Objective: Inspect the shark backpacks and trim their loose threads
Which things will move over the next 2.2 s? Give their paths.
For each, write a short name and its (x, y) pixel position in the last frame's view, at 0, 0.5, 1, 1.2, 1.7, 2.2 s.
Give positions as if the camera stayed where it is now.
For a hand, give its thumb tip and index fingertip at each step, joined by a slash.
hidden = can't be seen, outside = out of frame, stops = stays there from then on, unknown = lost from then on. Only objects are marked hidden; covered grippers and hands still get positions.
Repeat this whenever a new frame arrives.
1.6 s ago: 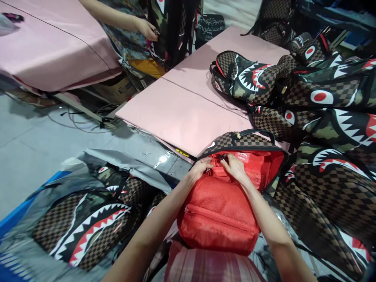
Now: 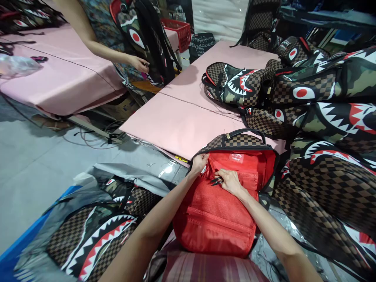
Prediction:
small black thread snips: (216, 181) (216, 182) (231, 162) (232, 162) (232, 162) (227, 174)
left hand: (208, 155)/(210, 159) (213, 159)/(212, 161) (214, 158)/(212, 158) (217, 153)/(210, 156) unknown
right hand: (220, 177)/(215, 176) (222, 179)/(215, 177) (228, 164)/(227, 163) (228, 163)/(228, 163) (228, 163)/(228, 164) (229, 178)/(221, 173)

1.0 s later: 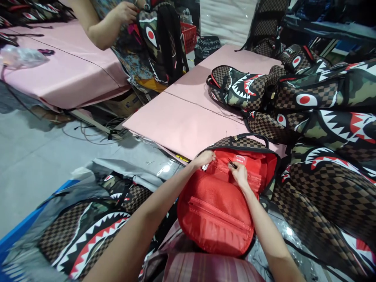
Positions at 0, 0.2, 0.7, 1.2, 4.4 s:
small black thread snips: (233, 164) (233, 164) (233, 164) (228, 176) (242, 170)
right hand: (229, 166)/(228, 165) (230, 165)/(229, 165) (230, 165)/(229, 166) (231, 179)/(223, 175) (236, 170)/(236, 169)

